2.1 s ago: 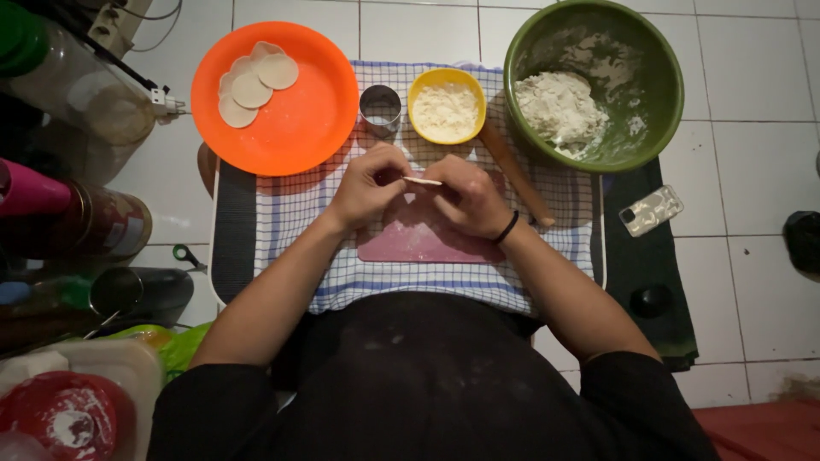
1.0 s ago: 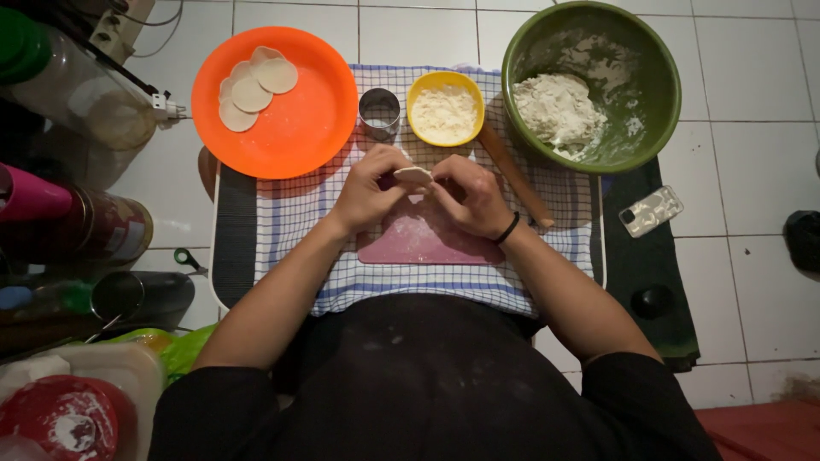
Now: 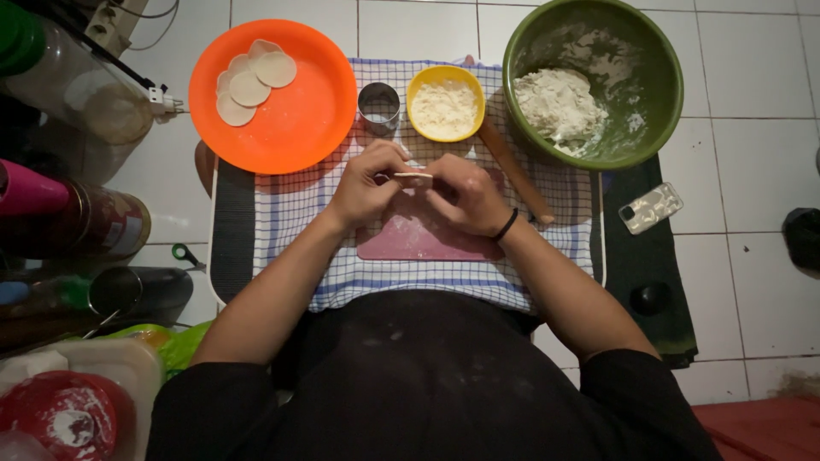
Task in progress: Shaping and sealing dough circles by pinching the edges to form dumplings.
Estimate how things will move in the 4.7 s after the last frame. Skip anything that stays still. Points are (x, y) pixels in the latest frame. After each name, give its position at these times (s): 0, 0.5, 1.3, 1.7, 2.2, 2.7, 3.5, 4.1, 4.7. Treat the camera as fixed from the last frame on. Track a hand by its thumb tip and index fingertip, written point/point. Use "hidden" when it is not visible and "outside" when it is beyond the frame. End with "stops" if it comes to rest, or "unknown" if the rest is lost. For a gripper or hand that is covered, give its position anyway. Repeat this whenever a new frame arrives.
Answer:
left hand: (419, 182)/(413, 179) (420, 184)/(413, 179) (418, 178)/(411, 173) (417, 182)/(410, 179) (420, 182)/(411, 181) (424, 183)/(416, 175) (414, 175)/(413, 174) (416, 169)/(416, 154) (416, 172)/(417, 165)

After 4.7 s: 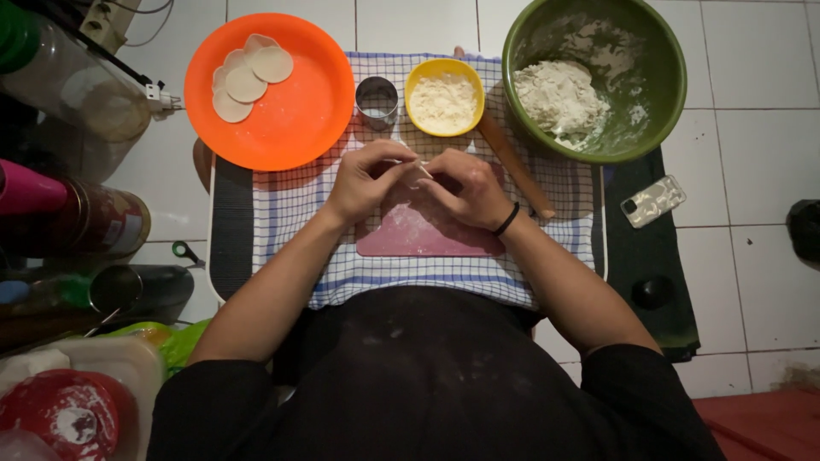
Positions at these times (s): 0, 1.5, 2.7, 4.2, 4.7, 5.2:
right hand: (423, 180)/(422, 173) (421, 182)/(421, 178) (423, 181)/(425, 178) (428, 177)/(441, 190) (426, 181)/(429, 182) (428, 175)/(428, 174)

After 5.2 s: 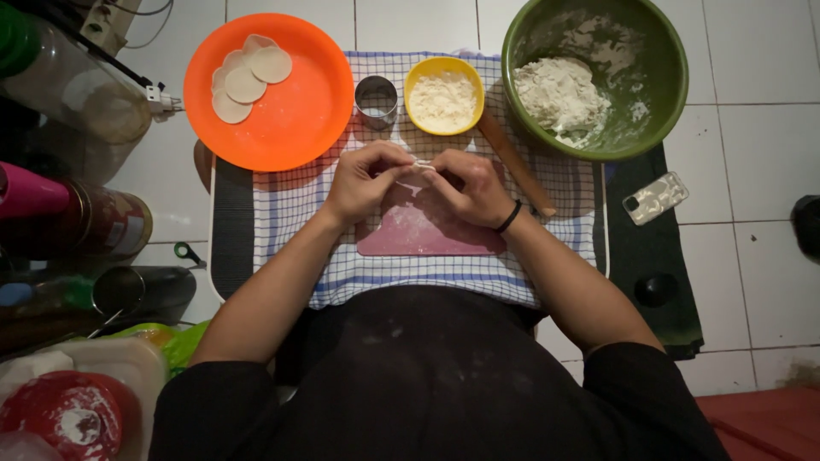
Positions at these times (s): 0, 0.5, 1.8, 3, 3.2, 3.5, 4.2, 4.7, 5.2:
left hand: (412, 170)/(411, 162) (419, 174)/(420, 153) (415, 174)/(421, 167) (416, 174)/(418, 154) (419, 174)/(419, 162) (417, 176)/(412, 179) (419, 176)/(420, 165) (417, 170)/(417, 162) (420, 181)/(414, 180)
right hand: (427, 174)/(427, 174) (425, 181)/(432, 181) (423, 187)/(425, 186) (419, 185)/(427, 186) (422, 184)/(427, 188) (421, 186)/(427, 195) (424, 184)/(431, 191) (420, 189)/(426, 188) (420, 190)/(424, 190)

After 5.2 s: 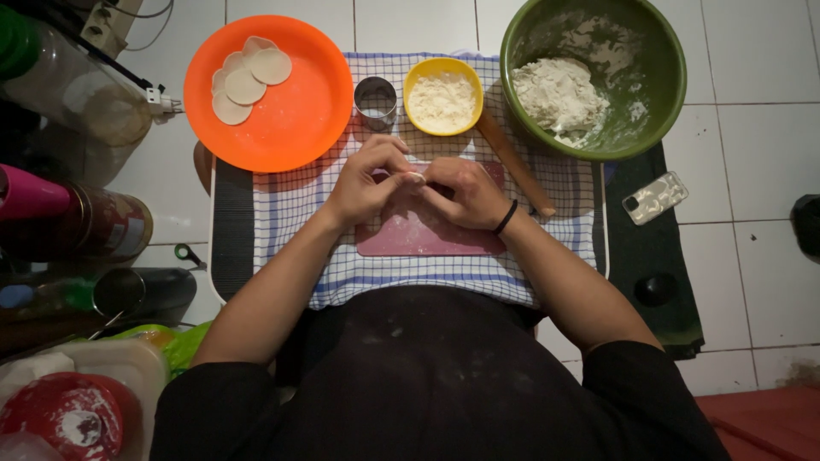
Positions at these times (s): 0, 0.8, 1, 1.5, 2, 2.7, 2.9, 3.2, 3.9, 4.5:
left hand: (418, 181)/(413, 180) (417, 178)/(403, 174) (416, 177)/(402, 172) (415, 173)/(403, 171) (414, 170)/(412, 167) (414, 172)/(409, 172) (413, 168)/(408, 171) (413, 166)/(410, 165) (413, 171)/(411, 169) (410, 164)/(413, 167)

